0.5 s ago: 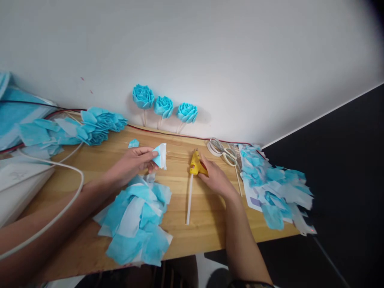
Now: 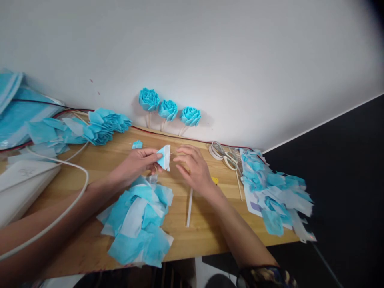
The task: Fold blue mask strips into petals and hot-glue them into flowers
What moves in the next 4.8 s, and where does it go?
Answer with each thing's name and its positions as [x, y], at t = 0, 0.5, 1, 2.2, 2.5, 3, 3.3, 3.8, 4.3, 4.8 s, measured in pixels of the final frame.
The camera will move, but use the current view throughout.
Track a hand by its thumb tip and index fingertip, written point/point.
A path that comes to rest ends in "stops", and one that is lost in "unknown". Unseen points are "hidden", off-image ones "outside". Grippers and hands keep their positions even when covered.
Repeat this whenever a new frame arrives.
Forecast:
left hand: [167, 156]/[163, 163] [167, 157]/[166, 164] [167, 161]/[166, 162] [168, 162]/[167, 164] [169, 163]/[167, 165] [170, 169]/[167, 149] [168, 169]/[164, 163] [166, 163]/[165, 164] [166, 164]/[165, 167] [168, 165]/[166, 168]
right hand: [179, 163]/[172, 161] [172, 164]/[169, 167] [174, 166]/[171, 166] [172, 166]/[173, 166] [170, 166]/[174, 167] [173, 163]/[176, 166] [174, 163]/[176, 165] [176, 161]/[176, 163] [177, 164]/[175, 148] [173, 164]/[173, 150]

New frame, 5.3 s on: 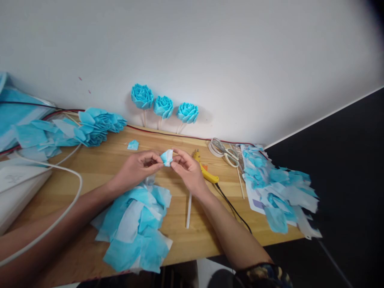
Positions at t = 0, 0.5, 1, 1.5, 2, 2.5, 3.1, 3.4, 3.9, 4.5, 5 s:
folded blue mask petal: [167, 158] [165, 158] [165, 159] [166, 160] [165, 162] [161, 162] [157, 160] [158, 160] [160, 160] [162, 159] [164, 162]
left hand: [164, 165]/[162, 167] [165, 165]/[162, 153] [164, 165]/[162, 153] [166, 166]/[159, 170] [165, 166]/[155, 172] [162, 163]/[152, 171] [160, 164]/[153, 169] [161, 164]/[153, 169] [162, 162]/[155, 169] [161, 160]/[152, 168] [163, 162]/[154, 170]
right hand: [171, 163]/[170, 150] [171, 162]/[170, 150] [165, 167]/[167, 148] [167, 166]/[169, 146] [174, 155]/[169, 149] [166, 156]/[164, 158] [163, 161]/[159, 162] [165, 161]/[161, 163] [169, 165]/[159, 160] [183, 152]/[174, 148] [172, 167]/[170, 164]

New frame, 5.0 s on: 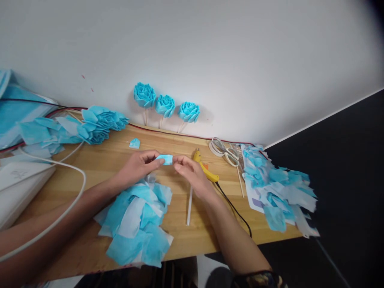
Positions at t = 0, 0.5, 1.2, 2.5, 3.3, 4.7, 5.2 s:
folded blue mask petal: [166, 160] [169, 163] [166, 164] [166, 165] [166, 165] [166, 170] [166, 161]
left hand: [165, 160]/[156, 168] [168, 162]/[163, 169] [167, 165]/[162, 169] [167, 164]/[162, 169] [168, 165]/[162, 169] [167, 163]/[163, 169] [168, 165]/[165, 167]
right hand: [174, 165]/[171, 163] [170, 165]/[175, 169] [177, 163]/[170, 155] [195, 156]/[189, 166] [177, 166]/[178, 170] [172, 169]/[171, 174] [169, 168]/[174, 175]

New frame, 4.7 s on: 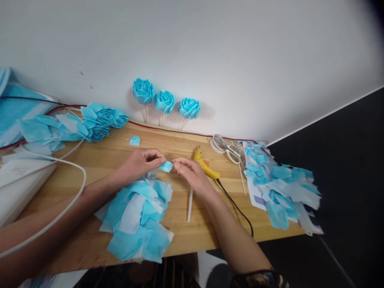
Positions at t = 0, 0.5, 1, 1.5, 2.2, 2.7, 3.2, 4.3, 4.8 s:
folded blue mask petal: [166, 166] [166, 157] [165, 158] [165, 158] [167, 164] [169, 158] [172, 163] [170, 154] [170, 154]
left hand: [167, 160]/[163, 166] [168, 161]/[165, 164] [166, 161]/[163, 164] [167, 161]/[164, 164] [169, 167]/[163, 169] [169, 163]/[163, 167] [168, 170]/[159, 173] [165, 157]/[162, 161] [165, 157]/[163, 160]
right hand: [172, 166]/[171, 170] [169, 165]/[174, 172] [200, 146]/[195, 158] [174, 163]/[172, 163] [172, 165]/[172, 157] [169, 166]/[171, 150] [170, 165]/[170, 149] [179, 156]/[172, 151] [166, 167]/[169, 171]

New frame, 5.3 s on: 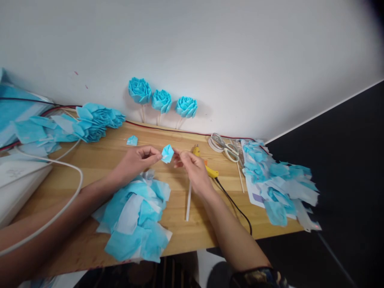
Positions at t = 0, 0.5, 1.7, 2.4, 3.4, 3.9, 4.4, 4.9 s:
folded blue mask petal: [167, 154] [169, 159] [165, 161] [147, 136] [148, 147] stops
left hand: [163, 156]/[160, 160] [168, 166]/[162, 170] [165, 159]/[163, 161] [146, 135]/[143, 144] [176, 158]/[175, 153] [171, 147]/[167, 151] [178, 141]/[181, 140] [151, 170]/[153, 167]
right hand: [180, 153]/[173, 150] [166, 162]/[170, 143] [166, 164]/[171, 141] [172, 160]/[177, 139] [191, 152]/[169, 144] [206, 142]/[198, 138] [227, 161]/[226, 167] [292, 283]/outside

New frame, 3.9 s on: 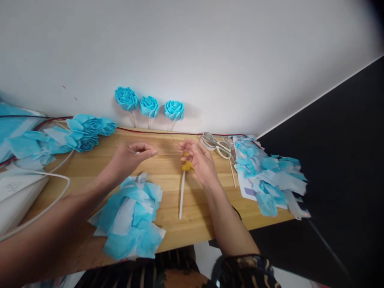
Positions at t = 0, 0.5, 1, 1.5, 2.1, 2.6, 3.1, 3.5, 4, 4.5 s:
yellow hot glue gun: [187, 166] [187, 166] [187, 166] [187, 166] [189, 163] [203, 173] [204, 167] stops
left hand: [159, 151]/[156, 155] [164, 146]/[167, 144] [141, 174]/[144, 171] [136, 201]/[146, 188] [87, 266]/[107, 252] [104, 257]/[115, 251] [105, 256]/[117, 252] [98, 257]/[109, 259] [90, 229]/[97, 231] [157, 194]/[160, 188]
right hand: [192, 144]/[185, 140] [210, 161]/[210, 166] [276, 267]/[271, 276] [223, 260]/[224, 271] [197, 171]/[195, 161] [215, 178]/[214, 166] [215, 173]/[211, 161] [226, 175]/[218, 178] [183, 187]/[175, 184] [159, 190]/[157, 170]

